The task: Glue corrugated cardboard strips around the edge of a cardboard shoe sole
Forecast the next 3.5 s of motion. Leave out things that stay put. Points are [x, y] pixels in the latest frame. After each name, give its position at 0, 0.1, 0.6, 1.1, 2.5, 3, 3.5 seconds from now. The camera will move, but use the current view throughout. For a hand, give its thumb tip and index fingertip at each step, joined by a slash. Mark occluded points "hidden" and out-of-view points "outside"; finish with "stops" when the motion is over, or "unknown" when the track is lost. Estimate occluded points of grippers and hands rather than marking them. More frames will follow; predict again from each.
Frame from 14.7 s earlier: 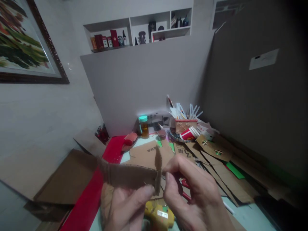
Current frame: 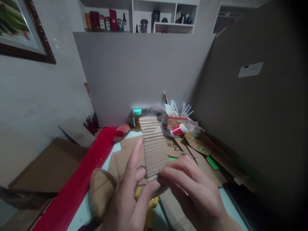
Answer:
corrugated cardboard strip: [154, 149] [155, 149] [152, 155] [154, 155] [144, 148] [158, 153] [163, 173]
left hand: [152, 179]/[140, 143] [152, 181]/[149, 147] [155, 182]/[152, 156] [160, 179]/[157, 154] [151, 177]/[158, 158] [156, 177]/[156, 156] [154, 170]/[155, 158]
right hand: [170, 180]/[161, 179] [168, 180]/[164, 182] [180, 167]/[182, 175] [176, 179]/[171, 181] [165, 176]/[162, 173] [200, 168]/[199, 171] [203, 197]/[191, 182]

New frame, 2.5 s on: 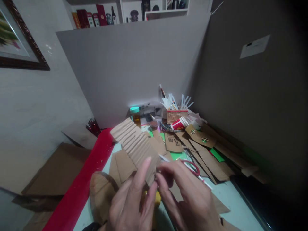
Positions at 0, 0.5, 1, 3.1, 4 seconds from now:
corrugated cardboard strip: [137, 149] [153, 152] [159, 175] [139, 159] [135, 156]
red-handled scissors: [187, 166] [187, 166] [187, 166] [177, 171] [180, 153]
left hand: [147, 179]/[151, 159] [152, 179]/[151, 156] [148, 173]/[149, 159] [131, 155]/[133, 151] [133, 161]/[135, 141]
right hand: [162, 177]/[158, 174] [201, 165]/[200, 168] [207, 194]/[194, 179] [191, 179]/[178, 166] [173, 171]/[165, 154]

